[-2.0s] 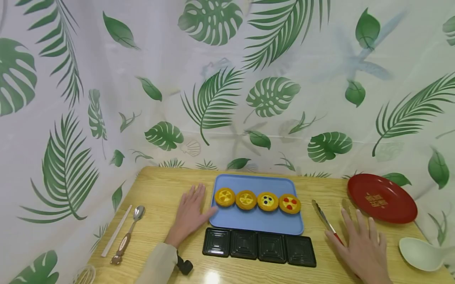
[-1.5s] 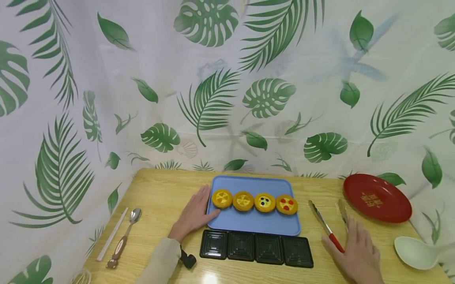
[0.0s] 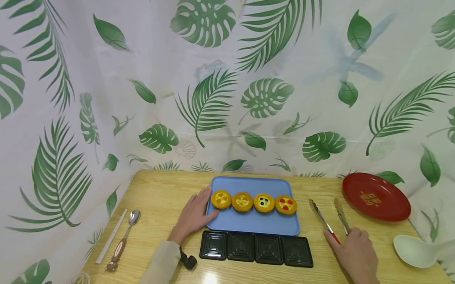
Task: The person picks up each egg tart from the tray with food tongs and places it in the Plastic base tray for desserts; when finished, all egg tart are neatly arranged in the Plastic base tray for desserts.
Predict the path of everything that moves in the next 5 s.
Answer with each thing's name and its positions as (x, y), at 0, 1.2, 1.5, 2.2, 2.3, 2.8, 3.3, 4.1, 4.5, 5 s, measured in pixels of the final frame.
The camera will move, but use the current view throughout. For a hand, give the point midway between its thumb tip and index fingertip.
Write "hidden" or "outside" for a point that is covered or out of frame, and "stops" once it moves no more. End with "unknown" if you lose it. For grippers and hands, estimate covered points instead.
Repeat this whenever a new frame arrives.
metal tongs with red handles: (338, 229) (319, 224) (316, 226) (308, 223) (308, 223) (309, 222) (312, 221) (296, 222) (276, 229) (254, 243)
egg tart with red strawberries: (286, 205) (286, 205) (286, 205) (286, 205) (286, 205) (286, 204) (289, 203) (271, 203) (251, 213) (227, 230)
right hand: (334, 229) (318, 227) (314, 226) (308, 221) (308, 220) (307, 219) (311, 217) (298, 218) (280, 224) (259, 236)

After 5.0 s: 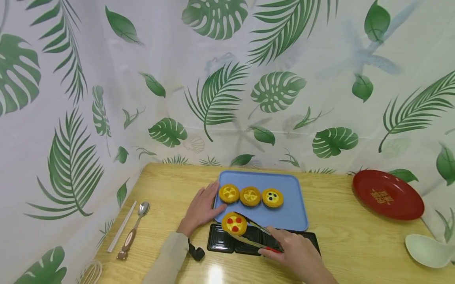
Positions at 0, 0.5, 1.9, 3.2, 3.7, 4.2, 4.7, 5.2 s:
metal tongs with red handles: (262, 238) (250, 244) (248, 244) (273, 222) (293, 212) (297, 215) stops
egg tart with red strawberries: (235, 225) (222, 232) stops
right hand: (267, 232) (255, 238) (253, 239) (274, 221) (292, 208) (298, 209) stops

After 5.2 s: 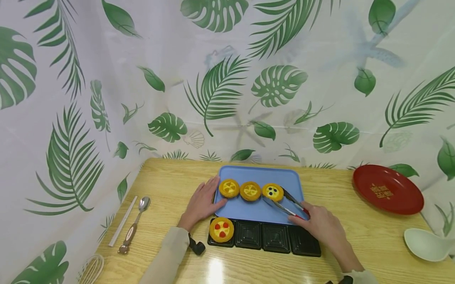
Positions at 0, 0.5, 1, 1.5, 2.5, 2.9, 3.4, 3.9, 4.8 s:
metal tongs with red handles: (297, 210) (300, 208) (297, 210) (287, 236) (276, 248) (276, 248) (276, 249) (277, 245) (281, 217)
egg tart with blueberries: (273, 192) (276, 189) (271, 190) (260, 215) (247, 231) stops
right hand: (296, 205) (299, 202) (297, 207) (288, 230) (278, 243) (278, 242) (278, 241) (279, 238) (284, 215)

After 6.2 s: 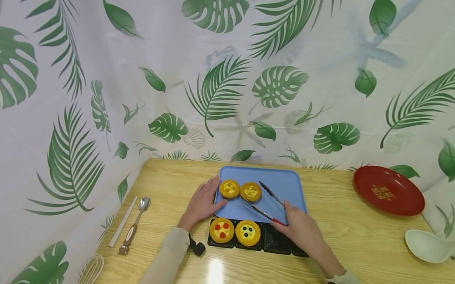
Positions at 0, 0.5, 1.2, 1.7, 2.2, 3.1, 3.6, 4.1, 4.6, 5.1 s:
metal tongs with red handles: (278, 212) (274, 210) (277, 209) (288, 216) (300, 226) (314, 259) (307, 261) (307, 260) (307, 259) (301, 240)
darker egg tart with yellow fruit slices: (250, 192) (251, 192) (254, 190) (263, 195) (272, 203) (283, 230) (279, 235) stops
right hand: (281, 208) (277, 211) (280, 210) (290, 216) (299, 226) (312, 255) (308, 260) (308, 262) (307, 260) (301, 242)

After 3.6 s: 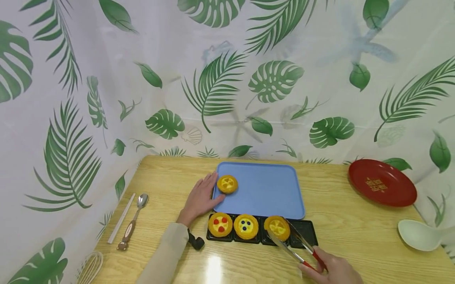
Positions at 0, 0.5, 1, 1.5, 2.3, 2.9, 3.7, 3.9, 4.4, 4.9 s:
metal tongs with red handles: (304, 252) (304, 252) (304, 250) (298, 233) (273, 200) (255, 193) (251, 192) (252, 192) (256, 189) (269, 193)
egg tart with yellow mango chunks: (227, 185) (227, 185) (227, 185) (227, 185) (227, 185) (227, 185) (228, 184) (228, 184) (232, 180) (242, 182)
right hand: (305, 252) (305, 254) (304, 252) (298, 234) (278, 206) (262, 196) (259, 196) (260, 195) (264, 194) (275, 198)

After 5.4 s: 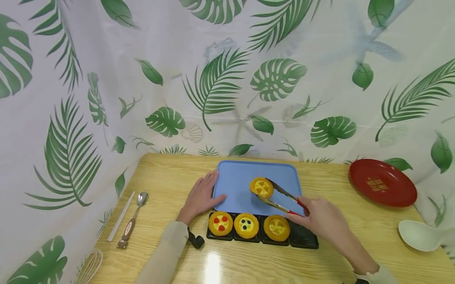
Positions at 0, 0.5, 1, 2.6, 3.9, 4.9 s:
metal tongs with red handles: (291, 205) (318, 232) (337, 255) (338, 254) (333, 195) (338, 198)
egg tart with yellow mango chunks: (262, 189) (285, 206) (305, 222) (304, 228) stops
right hand: (295, 210) (317, 234) (335, 255) (336, 254) (331, 201) (335, 199)

